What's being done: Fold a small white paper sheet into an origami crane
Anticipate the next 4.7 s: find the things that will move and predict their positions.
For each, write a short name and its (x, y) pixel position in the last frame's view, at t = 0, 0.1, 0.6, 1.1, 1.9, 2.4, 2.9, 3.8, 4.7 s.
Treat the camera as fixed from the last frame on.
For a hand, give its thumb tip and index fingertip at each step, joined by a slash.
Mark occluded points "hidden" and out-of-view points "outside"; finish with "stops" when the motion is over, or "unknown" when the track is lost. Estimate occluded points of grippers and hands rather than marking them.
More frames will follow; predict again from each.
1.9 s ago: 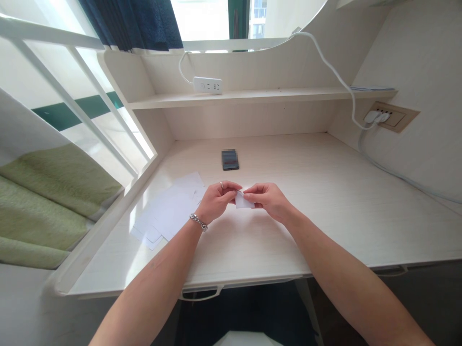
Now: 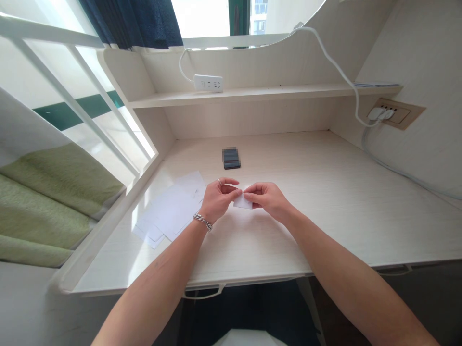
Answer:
left hand: (243, 191)/(238, 185) (243, 192)/(238, 185) (243, 192)/(237, 182) (245, 193)/(237, 183) (242, 191)/(234, 185) (238, 187)/(229, 182) (236, 185)/(225, 180) (243, 190)/(240, 193) (241, 186)/(238, 189)

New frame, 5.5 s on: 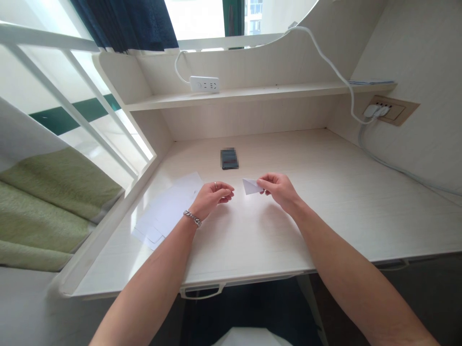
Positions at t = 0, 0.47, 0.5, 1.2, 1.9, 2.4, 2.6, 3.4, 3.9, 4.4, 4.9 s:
small folded white paper: (251, 186) (236, 185) (237, 185) (241, 196) (241, 197) (241, 198) (241, 198) (242, 200) (241, 197) stops
left hand: (233, 191)/(234, 191) (242, 190)/(238, 190) (242, 190)/(238, 190) (245, 194)/(245, 191) (244, 195)/(242, 195) (244, 196)/(241, 195) (244, 196)/(242, 195) (243, 197)/(246, 193) (244, 193)/(243, 189) (241, 189)/(241, 185) (243, 197)/(242, 185)
right hand: (257, 181)/(257, 185) (242, 193)/(243, 196) (242, 193)/(243, 197) (246, 193)/(247, 193) (247, 192)/(247, 190) (248, 191)/(246, 189) (249, 191)/(246, 189) (246, 193)/(247, 195) stops

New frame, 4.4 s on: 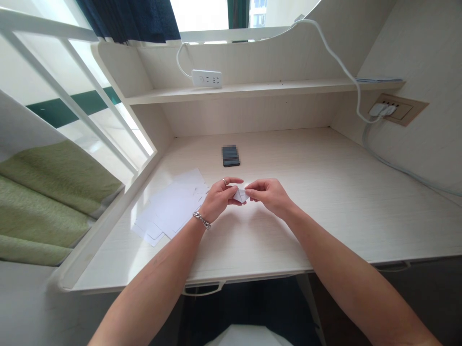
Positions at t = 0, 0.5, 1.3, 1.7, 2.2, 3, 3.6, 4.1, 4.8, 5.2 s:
small folded white paper: (241, 194) (243, 194) (242, 193) (243, 197) (242, 194) (241, 195) (240, 193) (243, 204) (258, 190) (246, 206)
left hand: (243, 187)/(243, 183) (245, 195)/(244, 183) (244, 191)/(240, 182) (246, 192)/(244, 195) (243, 190)/(241, 194) (243, 194)/(243, 196) (239, 189)/(237, 192) (244, 198)/(245, 203) (232, 198)/(233, 202) (244, 201)/(245, 205)
right hand: (246, 192)/(246, 192) (246, 191)/(246, 191) (246, 190)/(246, 192) (246, 193)/(247, 197) (247, 189)/(248, 193) (248, 194)/(246, 199) (253, 188)/(249, 190) (249, 196)/(249, 201) (265, 184)/(266, 189) (252, 197)/(253, 200)

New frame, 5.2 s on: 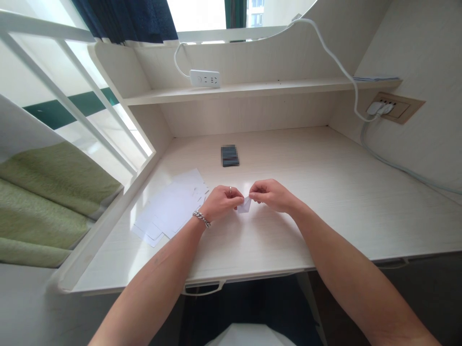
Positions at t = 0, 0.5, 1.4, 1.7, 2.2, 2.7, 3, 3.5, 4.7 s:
small folded white paper: (245, 205) (247, 197) (244, 195) (245, 192) (247, 192) (245, 186) (245, 186) (243, 186) (242, 192)
left hand: (243, 200)/(244, 204) (248, 199)/(247, 199) (248, 196)/(243, 200) (248, 194)/(246, 199) (250, 200)/(246, 198) (246, 193)/(245, 183) (243, 185)/(245, 187) (242, 184)/(240, 187) (241, 183)/(243, 184)
right hand: (251, 196)/(252, 200) (253, 190)/(255, 195) (246, 188)/(248, 192) (246, 185)/(247, 191) (246, 186)/(250, 194) (247, 182)/(248, 182) (242, 190)/(249, 183) (248, 184)/(244, 182) (249, 185)/(244, 187)

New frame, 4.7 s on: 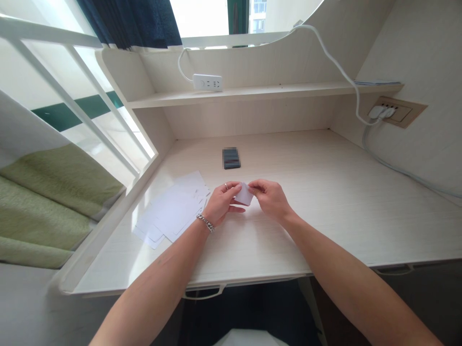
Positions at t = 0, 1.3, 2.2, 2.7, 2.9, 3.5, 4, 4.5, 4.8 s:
small folded white paper: (244, 195) (247, 201) (243, 198) (240, 196) (241, 196) (243, 198) (240, 192) (240, 189) (237, 188)
left hand: (243, 186)/(244, 187) (245, 200)/(240, 196) (243, 196)/(240, 191) (241, 194)/(240, 191) (240, 193)/(240, 191) (247, 195)/(249, 187) (244, 190)/(241, 186) (238, 188)/(239, 189) (238, 187)/(235, 183)
right hand: (251, 189)/(246, 190) (249, 193)/(245, 193) (249, 190)/(243, 187) (246, 193)/(242, 190) (246, 193)/(243, 190) (248, 189)/(246, 189) (247, 185)/(245, 188) (245, 185)/(241, 187) (240, 186)/(235, 185)

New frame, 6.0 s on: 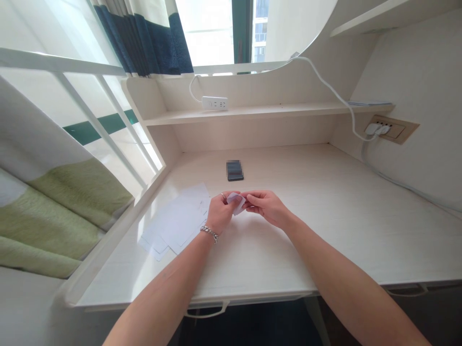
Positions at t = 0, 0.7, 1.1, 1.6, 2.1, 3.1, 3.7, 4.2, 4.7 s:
small folded white paper: (237, 202) (238, 204) (238, 204) (240, 201) (241, 203) (241, 201) (240, 202) (242, 200) (247, 196)

